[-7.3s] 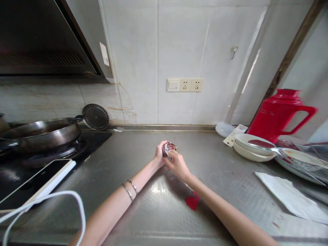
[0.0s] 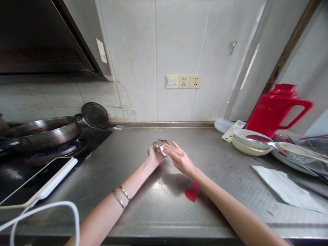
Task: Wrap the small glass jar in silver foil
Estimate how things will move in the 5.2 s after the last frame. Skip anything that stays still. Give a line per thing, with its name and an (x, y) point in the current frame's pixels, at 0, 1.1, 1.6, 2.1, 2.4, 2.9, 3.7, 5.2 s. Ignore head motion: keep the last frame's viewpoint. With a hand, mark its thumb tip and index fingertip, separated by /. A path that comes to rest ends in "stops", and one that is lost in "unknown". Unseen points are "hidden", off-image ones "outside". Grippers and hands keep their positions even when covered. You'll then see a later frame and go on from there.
small faceted clear glass jar: (160, 148) (170, 153) (162, 148) (167, 150) (168, 152) (169, 156) (173, 147) (166, 148)
small folded silvery-white piece: (163, 150) (169, 145) (166, 150) (169, 147) (185, 140) (177, 148) (179, 142) (180, 138)
left hand: (159, 145)/(163, 142) (167, 145)/(173, 147) (159, 143)/(165, 143) (162, 143)/(169, 145) (164, 144)/(173, 147) (165, 142)/(178, 150) (165, 144)/(165, 137) (173, 155)/(166, 142)
right hand: (172, 154)/(161, 151) (178, 149)/(169, 146) (174, 154)/(164, 153) (176, 149)/(167, 147) (190, 139)/(182, 138) (176, 151)/(173, 156) (175, 144)/(178, 147) (180, 141)/(179, 139)

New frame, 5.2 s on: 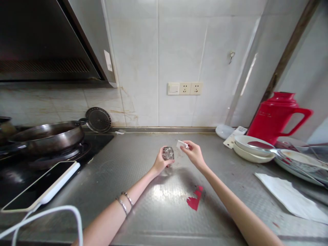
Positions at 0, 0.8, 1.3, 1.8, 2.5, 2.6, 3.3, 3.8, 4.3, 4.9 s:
small faceted clear glass jar: (168, 154) (171, 155) (172, 154) (172, 156) stops
small folded silvery-white piece: (181, 144) (172, 148) (174, 146) (172, 149) (174, 148) (170, 150) (176, 149) (171, 152) (176, 148) (175, 149)
left hand: (175, 161)/(168, 148) (176, 164)/(172, 146) (176, 166)/(171, 146) (177, 168)/(171, 147) (177, 170)/(172, 148) stops
right hand: (181, 147)/(180, 144) (180, 154)/(171, 147) (179, 151)/(172, 147) (179, 153)/(171, 149) (179, 152)/(173, 148) (178, 155)/(170, 150) (180, 151)/(173, 150) (179, 156)/(171, 152) (180, 150)/(175, 152) (179, 151)/(173, 151)

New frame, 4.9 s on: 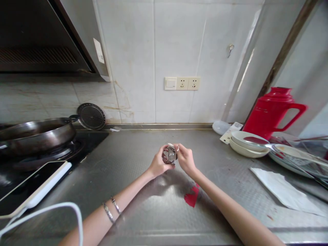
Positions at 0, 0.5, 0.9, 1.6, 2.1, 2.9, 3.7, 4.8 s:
small folded silvery-white piece: (172, 146) (170, 147) (166, 148) (165, 151) (165, 153) (166, 149) (169, 148) (171, 145)
left hand: (175, 168)/(170, 146) (175, 165)/(169, 147) (175, 164)/(168, 146) (176, 165)/(172, 148) (176, 166)/(171, 149) (176, 164)/(169, 147) (176, 160)/(169, 148) (175, 160)/(168, 148)
right hand: (176, 148)/(170, 148) (176, 150)/(169, 147) (175, 154)/(167, 149) (173, 155)/(165, 150) (173, 155)/(164, 151) (175, 154)/(166, 148) (178, 153)/(169, 147) (177, 150)/(170, 145)

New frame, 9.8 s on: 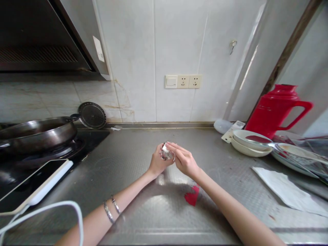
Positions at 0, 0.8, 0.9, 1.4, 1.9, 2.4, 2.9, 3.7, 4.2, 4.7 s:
small folded silvery-white piece: (165, 148) (164, 150) (165, 149) (165, 149) (169, 147) (169, 148) (173, 143) (170, 140) (171, 141) (172, 143)
left hand: (175, 158)/(168, 146) (174, 157)/(168, 147) (174, 156)/(168, 146) (174, 156)/(168, 145) (174, 154)/(166, 144) (173, 153)/(168, 145) (174, 153)/(167, 145) (168, 146)/(169, 146) (173, 158)/(165, 141) (177, 166)/(171, 147)
right hand: (175, 153)/(165, 146) (174, 156)/(163, 149) (174, 155)/(165, 149) (175, 155)/(166, 148) (177, 153)/(169, 146) (178, 153)/(169, 147) (178, 148)/(172, 143) (167, 155)/(169, 140) (166, 153)/(166, 142) (175, 144)/(171, 148)

